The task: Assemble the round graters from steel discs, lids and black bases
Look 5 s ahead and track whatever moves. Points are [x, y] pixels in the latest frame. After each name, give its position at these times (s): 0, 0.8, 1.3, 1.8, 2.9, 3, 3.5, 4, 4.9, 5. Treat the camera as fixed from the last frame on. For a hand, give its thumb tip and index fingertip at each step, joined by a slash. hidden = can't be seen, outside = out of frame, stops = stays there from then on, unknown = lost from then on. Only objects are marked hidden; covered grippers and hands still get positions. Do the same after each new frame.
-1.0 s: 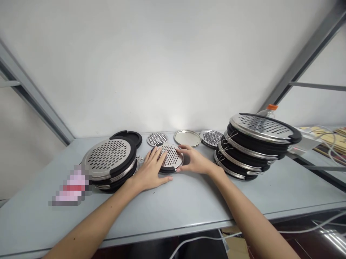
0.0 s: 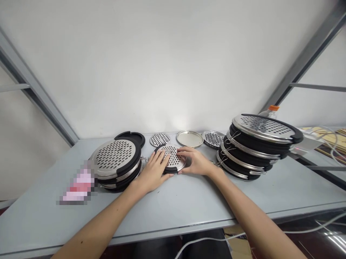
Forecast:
round steel grater with black base: [170, 159] [172, 157] [178, 154] [175, 156] [175, 161] [175, 161] [174, 158] [175, 155] [174, 165] [173, 165]
left hand: [173, 174]/[171, 155] [173, 171]/[178, 161] [169, 161]/[171, 152] [164, 165]/[173, 155] [174, 177]/[168, 151] [173, 177]/[169, 151] [173, 172]/[170, 153] [162, 152]/[160, 163] [177, 181]/[171, 158] [177, 180]/[171, 158]
right hand: [180, 175]/[175, 155] [182, 172]/[177, 152] [184, 156]/[186, 149] [179, 170]/[178, 153] [183, 180]/[177, 152] [182, 180]/[176, 152] [182, 172]/[177, 150] [186, 152]/[182, 142] [187, 149]/[185, 150] [197, 142]/[192, 141]

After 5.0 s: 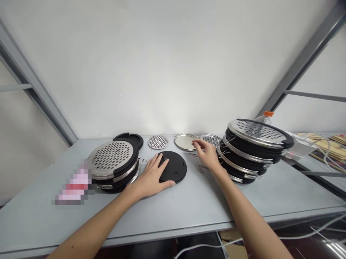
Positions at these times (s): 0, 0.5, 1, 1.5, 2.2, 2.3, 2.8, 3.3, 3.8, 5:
round steel grater with black base: [171, 166] [171, 166] [171, 166] [171, 166] [171, 166] [171, 166] [171, 166] [173, 169] [176, 172] [176, 172]
small metal wire clip: hidden hidden hidden [193, 165] [193, 165] [193, 165] [194, 165] [189, 153] [176, 140] [176, 145]
right hand: [194, 144]/[190, 143] [196, 158]/[191, 153] [202, 168]/[195, 164] [199, 166]/[193, 163] [197, 164]/[192, 161] [196, 164]/[193, 163] [195, 161]/[195, 163] [188, 146]/[188, 149] [177, 135]/[178, 139] [176, 149]/[177, 137]

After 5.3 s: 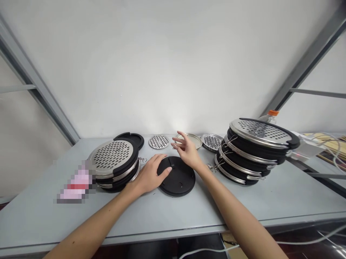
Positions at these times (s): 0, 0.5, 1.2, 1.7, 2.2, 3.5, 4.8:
small metal wire clip: [175, 146] [163, 155] [163, 157] [164, 157] [164, 157] [165, 157] [175, 147]
left hand: [169, 168]/[169, 155] [161, 157]/[163, 154] [160, 159]/[161, 159] [159, 159]/[161, 159] [159, 158]/[161, 158] [159, 159]/[161, 159] [166, 166]/[166, 156]
right hand: [175, 148]/[177, 133] [167, 155]/[168, 139] [165, 154]/[163, 145] [171, 146]/[164, 148] [163, 161]/[159, 157] [172, 158]/[164, 156] [176, 144]/[172, 147]

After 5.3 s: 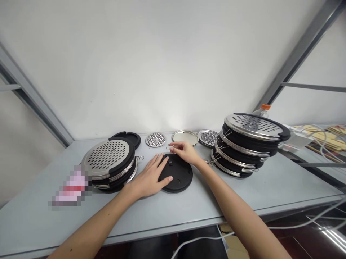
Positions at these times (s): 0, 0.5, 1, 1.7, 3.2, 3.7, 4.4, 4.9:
left hand: [170, 178]/[169, 158] [167, 178]/[171, 160] [161, 165]/[162, 147] [168, 161]/[164, 147] [168, 158]/[166, 153] stops
right hand: [170, 149]/[168, 147] [169, 152]/[166, 152] [171, 153]/[166, 152] [170, 153]/[163, 151] stops

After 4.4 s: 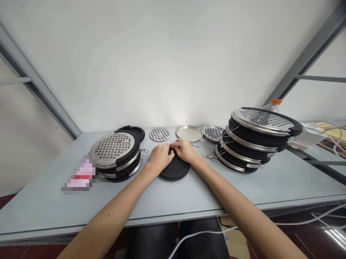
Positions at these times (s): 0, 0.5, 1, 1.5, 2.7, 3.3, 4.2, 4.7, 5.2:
round steel grater with black base: [173, 163] [172, 163] [172, 163] [172, 163] [172, 165] [172, 164] [172, 162] [173, 161] [167, 157]
left hand: [171, 151]/[169, 150] [171, 151]/[169, 148] [171, 151]/[172, 149] [172, 150]/[175, 146] [174, 159]/[169, 146] [174, 187]/[172, 150] [177, 181]/[172, 147] [176, 180]/[171, 147] [174, 175]/[165, 144]
right hand: [174, 146]/[167, 146] [174, 146]/[166, 146] [176, 147]/[169, 147] [177, 146]/[172, 146] [176, 147]/[173, 145] [176, 146]/[173, 145] [176, 146]/[173, 146] [179, 144]/[175, 143] [177, 146]/[174, 148]

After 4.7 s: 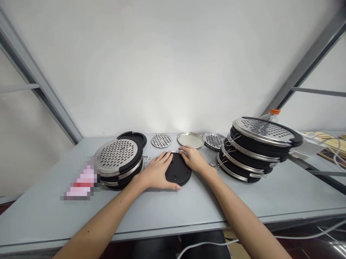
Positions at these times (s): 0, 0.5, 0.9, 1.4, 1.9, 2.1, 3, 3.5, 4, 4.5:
round steel grater with black base: [175, 169] [169, 165] [170, 163] [175, 158] [172, 154] [171, 155] [175, 158] stops
small metal wire clip: hidden hidden hidden hidden hidden hidden hidden [187, 166] [197, 167] [189, 167]
left hand: [180, 189]/[173, 155] [177, 185]/[168, 152] [177, 182]/[169, 154] [178, 166]/[175, 151] [166, 146]/[173, 150] [161, 143]/[169, 145] [177, 178]/[177, 156] [175, 169]/[177, 154] [177, 164]/[181, 153] [176, 162]/[174, 151]
right hand: [181, 152]/[178, 151] [180, 154]/[177, 156] [180, 151]/[176, 155] [186, 142]/[180, 146] [183, 147]/[176, 143] [178, 151]/[177, 148] [183, 145]/[180, 147] [188, 141]/[183, 142] [191, 142]/[183, 151] [187, 149]/[182, 154]

